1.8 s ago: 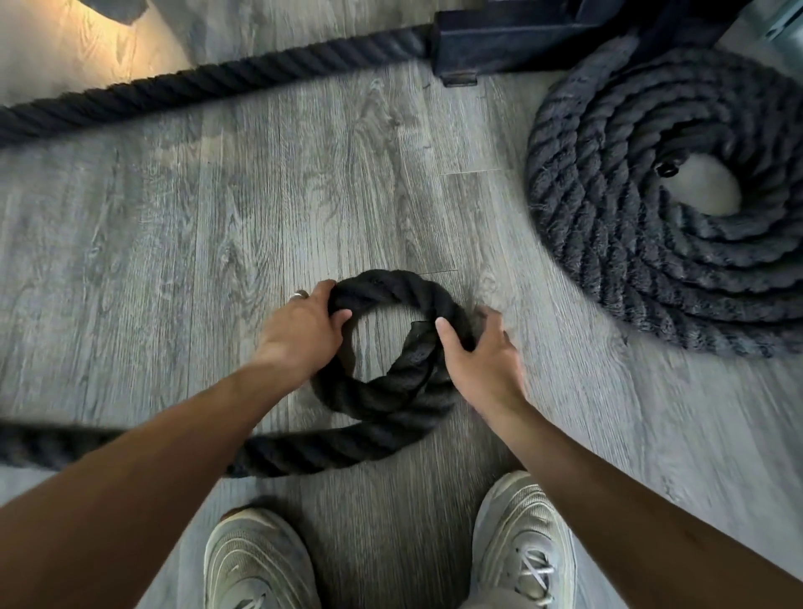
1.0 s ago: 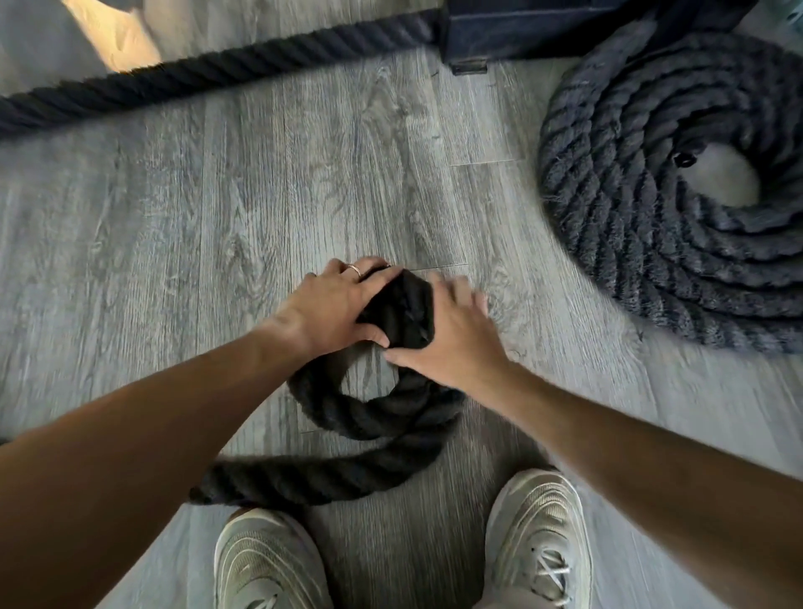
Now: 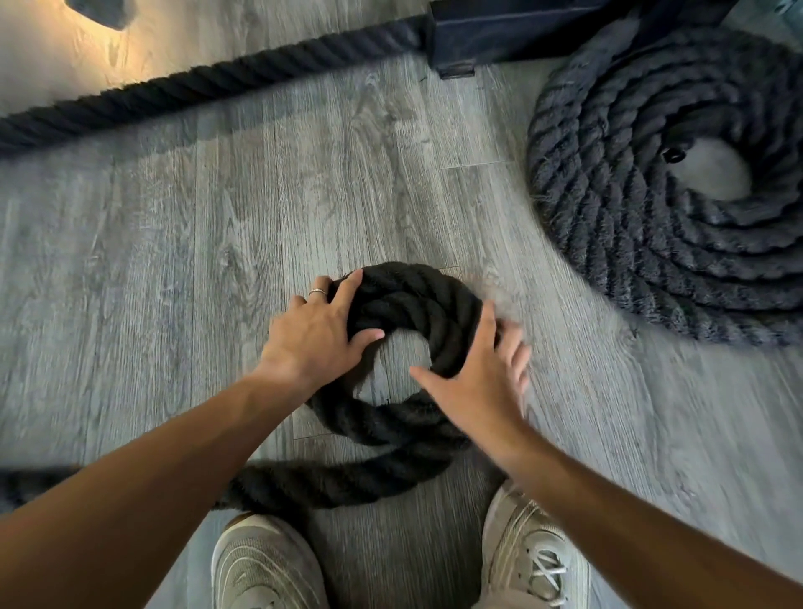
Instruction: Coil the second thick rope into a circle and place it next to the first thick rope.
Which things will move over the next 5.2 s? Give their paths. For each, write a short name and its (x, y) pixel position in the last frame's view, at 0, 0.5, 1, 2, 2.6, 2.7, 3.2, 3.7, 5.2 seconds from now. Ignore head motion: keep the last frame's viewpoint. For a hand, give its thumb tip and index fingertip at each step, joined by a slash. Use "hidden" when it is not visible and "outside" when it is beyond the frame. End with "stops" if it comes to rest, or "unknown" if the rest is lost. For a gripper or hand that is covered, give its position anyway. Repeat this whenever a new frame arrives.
thick black battle rope: (401, 418) (405, 416) (396, 413) (393, 415) (385, 393) (384, 394) (378, 386) (383, 394) (365, 381)
left hand: (384, 328)/(355, 266) (376, 336)/(317, 270) (361, 326)/(320, 275) (346, 315)/(307, 272) (336, 314)/(297, 268) (336, 309)/(307, 263) (318, 337)/(265, 332) (285, 292)/(278, 281) (290, 383)/(270, 383)
right hand: (415, 363)/(489, 304) (421, 335)/(433, 252) (419, 362)/(489, 308) (425, 364)/(492, 298) (435, 312)/(476, 259) (452, 342)/(514, 312) (458, 295)/(482, 283) (456, 393)/(498, 364) (458, 264)/(468, 253)

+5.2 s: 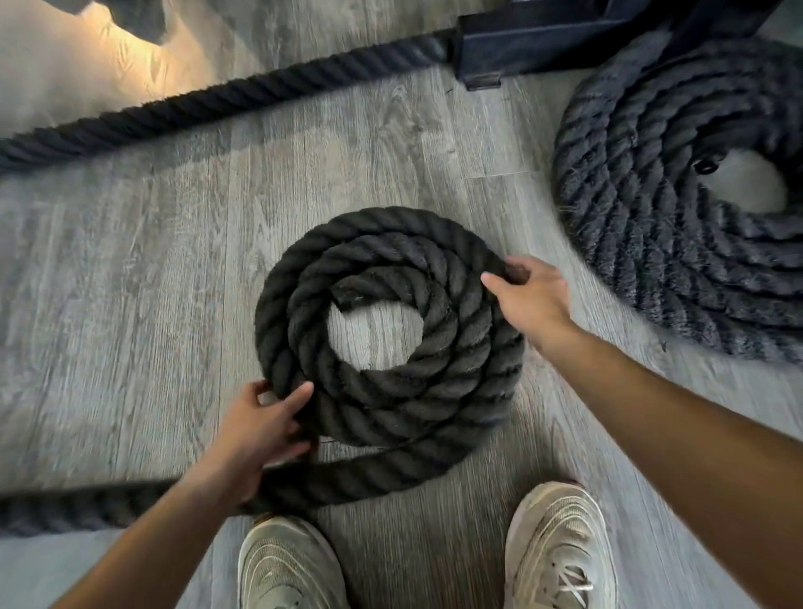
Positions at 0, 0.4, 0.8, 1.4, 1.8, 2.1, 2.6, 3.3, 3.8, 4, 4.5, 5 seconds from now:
thick black battle rope: (389, 387) (393, 391) (391, 381) (394, 387) (384, 378) (384, 380) (384, 374) (382, 340) (372, 334) stops
left hand: (316, 387)/(296, 386) (271, 289)/(256, 282) (271, 313)/(258, 308) (280, 288)/(268, 276) (281, 349)/(257, 348) (260, 333)/(222, 331) (264, 309)/(230, 287) (260, 276)/(238, 260) (289, 359)/(266, 360) (254, 318)/(218, 321) (250, 304)/(220, 281) (253, 315)/(205, 314)
right hand: (484, 273)/(494, 263) (485, 383)/(532, 355) (484, 356)/(514, 323) (471, 406)/(523, 376) (496, 312)/(512, 297) (499, 292)/(513, 285) (469, 381)/(499, 356) (426, 435)/(483, 400) (500, 296)/(517, 289) (470, 339)/(516, 316) (443, 389)/(493, 349) (495, 325)/(523, 304)

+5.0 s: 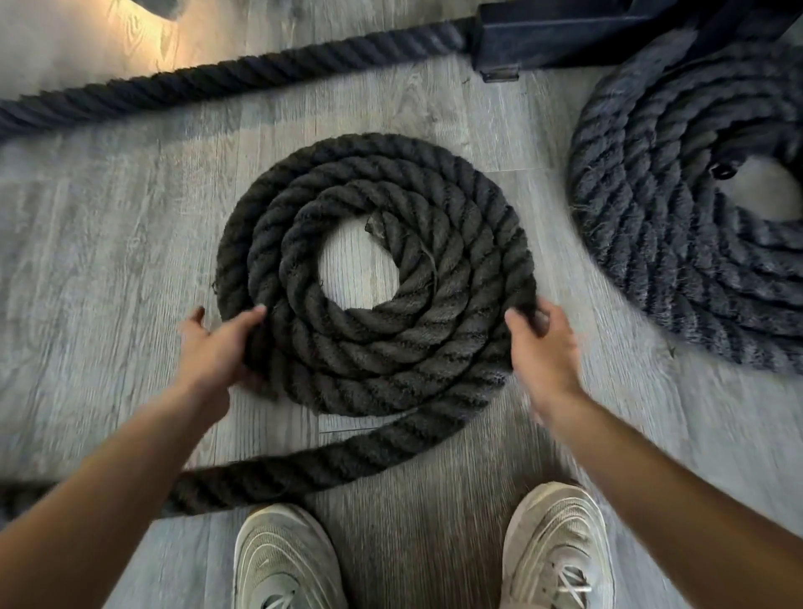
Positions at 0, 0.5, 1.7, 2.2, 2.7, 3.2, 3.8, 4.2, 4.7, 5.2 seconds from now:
thick black battle rope: (376, 321) (378, 318) (379, 311) (382, 313) (382, 300) (384, 301) (381, 296) (384, 290) (383, 274) (388, 266)
left hand: (258, 300)/(208, 297) (250, 293)/(216, 275) (315, 367)/(268, 350) (253, 272)/(216, 240) (304, 332)/(224, 303) (254, 282)/(209, 253) (272, 294)/(210, 287) (272, 305)/(218, 267) (285, 278)/(209, 267) (286, 298)/(217, 252)
right hand: (503, 322)/(532, 302) (466, 369)/(514, 327) (546, 278)/(545, 279) (444, 391)/(502, 364) (534, 270)/(550, 263) (451, 380)/(511, 354) (513, 344)/(542, 330) (470, 374)/(523, 345) (497, 319)/(548, 302) (483, 352)/(539, 330)

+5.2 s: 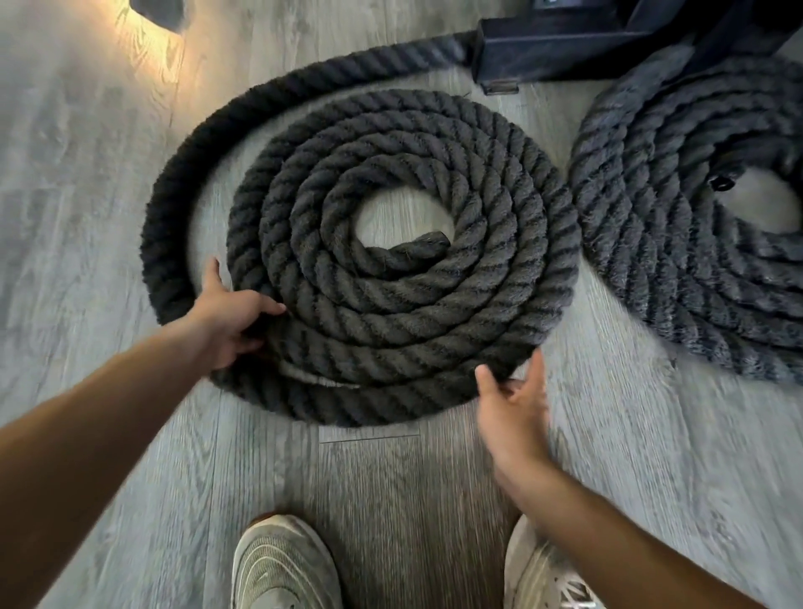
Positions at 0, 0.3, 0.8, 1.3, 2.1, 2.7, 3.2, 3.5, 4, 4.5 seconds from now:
thick black battle rope: (389, 276) (390, 272) (392, 270) (395, 258) (415, 243) (425, 267) (425, 263) (423, 265) (415, 253) (415, 261)
left hand: (287, 308)/(219, 261) (326, 329)/(261, 299) (220, 286)/(196, 246) (258, 297)/(226, 256) (447, 269)/(419, 219) (503, 266)/(448, 240) (410, 271)/(398, 249) (429, 278)/(401, 263) (457, 261)/(431, 240) (234, 263)/(246, 274)
right hand: (484, 362)/(539, 340) (540, 321)/(572, 313) (489, 358)/(547, 338) (518, 328)/(565, 299) (604, 285)/(646, 247) (644, 292)/(652, 261) (466, 251)/(482, 262) (460, 230)/(467, 229) (448, 219)/(466, 194) (543, 328)/(585, 320)

